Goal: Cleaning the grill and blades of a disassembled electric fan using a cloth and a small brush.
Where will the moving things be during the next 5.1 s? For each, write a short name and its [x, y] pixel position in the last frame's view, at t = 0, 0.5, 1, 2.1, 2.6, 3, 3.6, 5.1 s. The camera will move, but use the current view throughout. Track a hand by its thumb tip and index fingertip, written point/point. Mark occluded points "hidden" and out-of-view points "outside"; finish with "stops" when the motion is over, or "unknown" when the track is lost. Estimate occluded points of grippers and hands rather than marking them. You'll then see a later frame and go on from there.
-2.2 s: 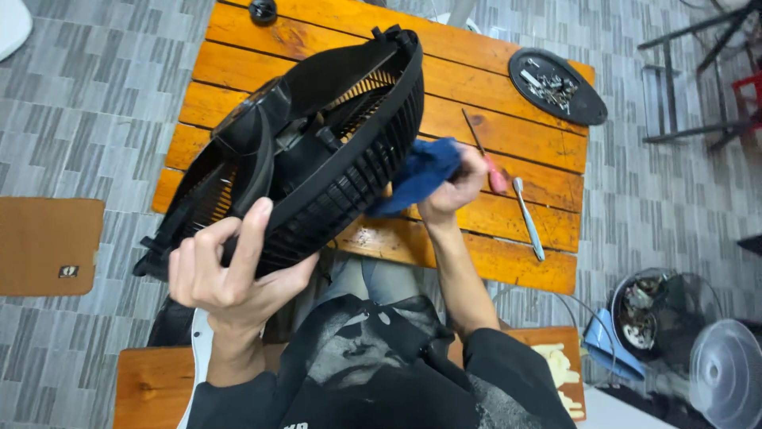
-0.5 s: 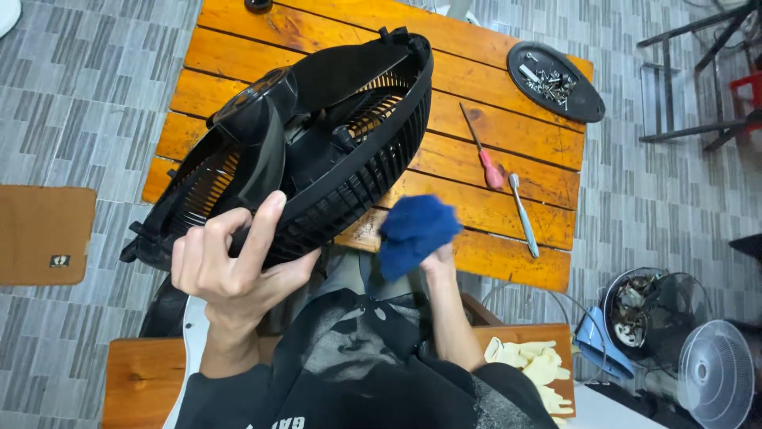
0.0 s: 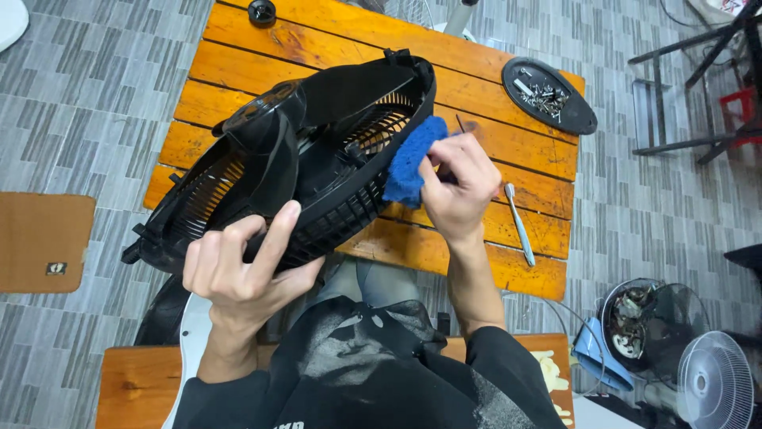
black fan grill with blades: [295, 164] [292, 155] [299, 153] [292, 153] [300, 158] [300, 150] [304, 155] [303, 160]
blue cloth: [413, 161] [413, 196] [428, 190] [428, 157] [434, 172] [425, 150] [428, 153] [427, 170]
left hand: [313, 230]/[292, 205] [300, 217]/[270, 191] [305, 224]/[277, 197] [306, 219]/[276, 194] [308, 223]/[285, 201] [311, 217]/[277, 201] [305, 230]/[259, 214] [308, 247]/[251, 240]
right hand: [425, 145]/[425, 154] [425, 178]/[419, 180] [444, 185]/[428, 182] [372, 207]/[413, 187] [395, 198]/[427, 171] [375, 185]/[420, 195] [368, 198]/[405, 162] [374, 210]/[413, 159]

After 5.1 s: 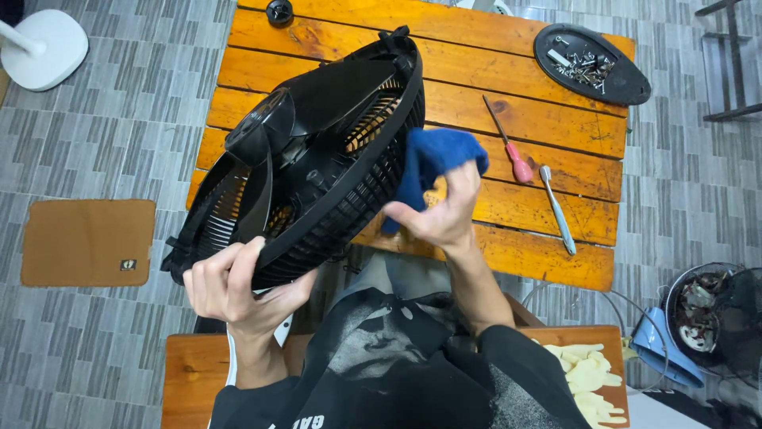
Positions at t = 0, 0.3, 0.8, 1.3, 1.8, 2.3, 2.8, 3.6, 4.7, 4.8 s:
black fan grill with blades: [307, 161] [309, 155] [313, 157] [313, 151] [318, 164] [313, 159] [307, 161] [350, 162] [311, 193] [313, 188]
blue cloth: [436, 161] [425, 152] [418, 172] [420, 141] [433, 171] [418, 165] [425, 136] [477, 177] [436, 194] [434, 193]
left hand: [318, 246]/[261, 242] [320, 248]/[258, 244] [313, 249]/[248, 245] [306, 252]/[248, 248] [308, 253]/[257, 250] [298, 247]/[241, 249] [303, 254]/[244, 253] [299, 238]/[204, 163] [308, 220]/[252, 181] [311, 216]/[255, 169]
right hand: [382, 206]/[421, 150] [374, 192]/[404, 150] [374, 205]/[404, 177] [360, 199]/[399, 142] [393, 198]/[422, 157] [377, 204]/[403, 156] [375, 193]/[407, 128] [418, 188]/[463, 174] [411, 227]/[483, 216] [432, 211]/[481, 214]

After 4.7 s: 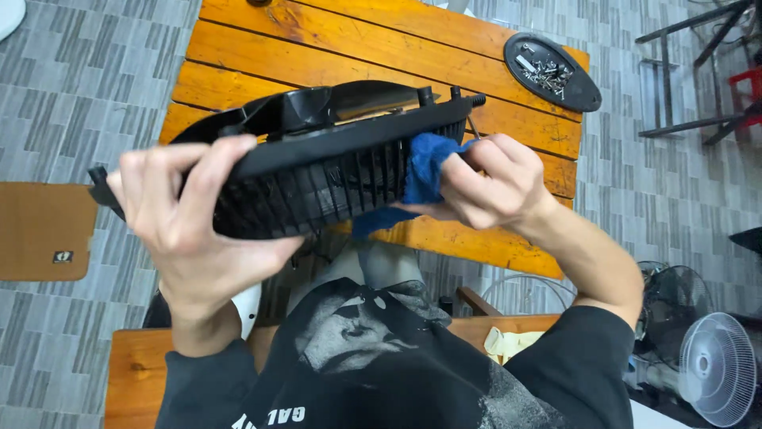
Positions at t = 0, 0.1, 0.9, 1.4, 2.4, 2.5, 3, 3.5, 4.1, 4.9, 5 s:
black fan grill with blades: [304, 164] [305, 160] [286, 161] [281, 155] [284, 156] [282, 157] [309, 187] [314, 179] [306, 182] [310, 167] [308, 171]
blue cloth: [424, 173] [422, 171] [436, 161] [429, 176] [434, 182] [442, 183] [477, 189] [470, 224] [474, 189] [489, 183] [482, 165]
left hand: [298, 193]/[245, 147] [301, 188]/[248, 134] [283, 192]/[238, 136] [275, 190]/[239, 135] [269, 193]/[236, 143] [272, 194]/[231, 143] [283, 224]/[226, 161] [275, 207]/[239, 139] [268, 217]/[216, 136] [288, 201]/[213, 128] [285, 205]/[218, 131]
right hand: [400, 203]/[466, 195] [421, 187]/[465, 193] [404, 195]/[457, 161] [433, 195]/[436, 190] [448, 189]/[461, 204] [444, 187]/[467, 198] [466, 206]/[494, 193] [480, 241]/[469, 252] [437, 222]/[487, 208] [446, 204]/[495, 183] [433, 217]/[487, 157]

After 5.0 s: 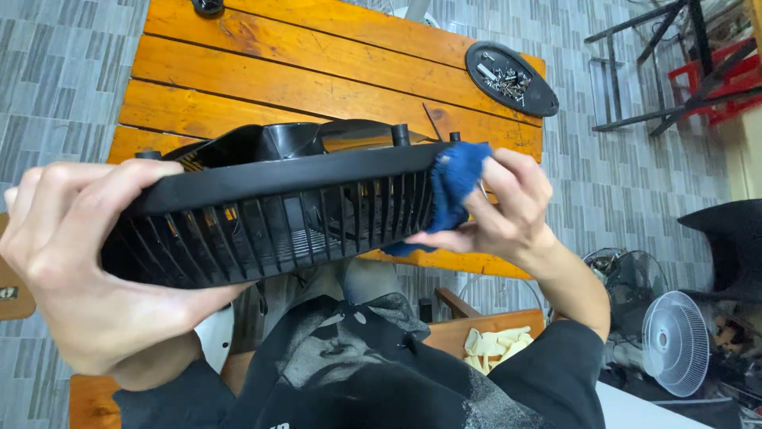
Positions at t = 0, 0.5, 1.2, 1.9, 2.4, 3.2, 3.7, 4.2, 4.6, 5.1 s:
blue cloth: [452, 186] [443, 220] [440, 185] [430, 227] [443, 196] [521, 205] [487, 219] [434, 237] [427, 252] [433, 243]
left hand: [251, 243]/[169, 172] [243, 244]/[176, 177] [235, 242]/[160, 174] [254, 249]/[163, 178] [243, 242]/[173, 184] [252, 259]/[162, 189] [230, 255]/[148, 184] [239, 246]/[166, 190] [244, 245]/[167, 180] [245, 254]/[148, 183]
right hand: [407, 239]/[457, 178] [425, 236]/[450, 242] [407, 229]/[454, 199] [440, 233]/[452, 231] [410, 233]/[446, 209] [567, 205]/[566, 207] [540, 223]/[520, 186] [457, 206]/[443, 203] [458, 233]/[446, 236] [456, 223]/[433, 216]

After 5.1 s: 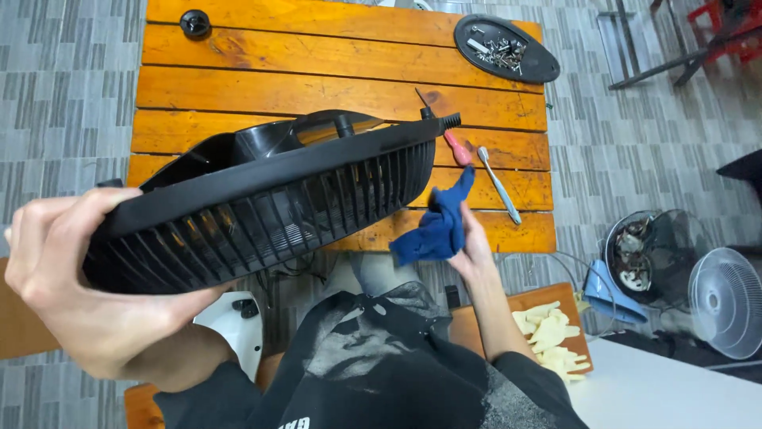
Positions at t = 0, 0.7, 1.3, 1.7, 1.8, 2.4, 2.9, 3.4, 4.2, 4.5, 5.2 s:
black fan grill with blades: [264, 205] [261, 209] [262, 209] [249, 203] [246, 199] [233, 189] [235, 196] [240, 198] [235, 196] [222, 191] [214, 186]
blue cloth: [438, 226] [486, 210] [469, 187] [423, 167] [417, 169] [407, 159] [411, 171] [409, 192] [408, 194] [411, 160] [390, 188]
left hand: [234, 254]/[131, 199] [223, 256]/[130, 200] [228, 253]/[139, 199] [222, 252]/[124, 188] [232, 245]/[119, 183] [215, 254]/[102, 182] [222, 245]/[92, 183] [210, 259]/[98, 182] [198, 258]/[105, 187] [183, 248]/[78, 175] [178, 263]/[58, 186]
right hand: [458, 203]/[435, 200] [549, 185]/[537, 194] [458, 217]/[482, 203] [399, 207]/[431, 187] [402, 196]/[430, 194] [388, 203]/[426, 168] [387, 202]/[414, 179] [414, 200]/[406, 194] [412, 198]/[416, 202] [385, 188]/[410, 163] [376, 189]/[398, 195]

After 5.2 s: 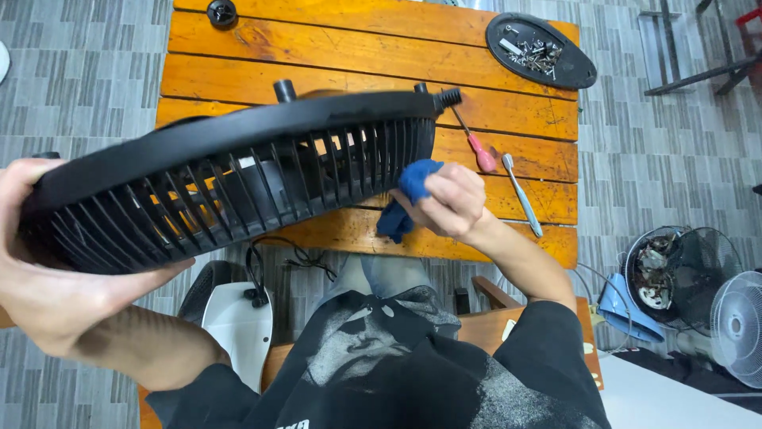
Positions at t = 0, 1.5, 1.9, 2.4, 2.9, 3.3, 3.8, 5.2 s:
black fan grill with blades: [232, 179] [215, 164] [218, 172] [220, 176] [210, 171] [219, 166] [212, 173] [203, 169]
blue cloth: [412, 191] [439, 169] [421, 129] [419, 171] [410, 158] [414, 173] [412, 175] [399, 172]
left hand: [192, 256]/[75, 172] [161, 234]/[47, 145] [165, 246]/[51, 154] [164, 241]/[51, 154] [150, 241]/[34, 152] [150, 246]/[34, 160] [130, 243]/[7, 157] [128, 245]/[3, 147]
right hand: [397, 190]/[420, 198] [477, 133]/[471, 146] [408, 169]/[419, 153] [391, 191]/[403, 190] [382, 194]/[410, 160] [387, 194]/[412, 174] [387, 193]/[416, 160] [361, 193]/[395, 164]

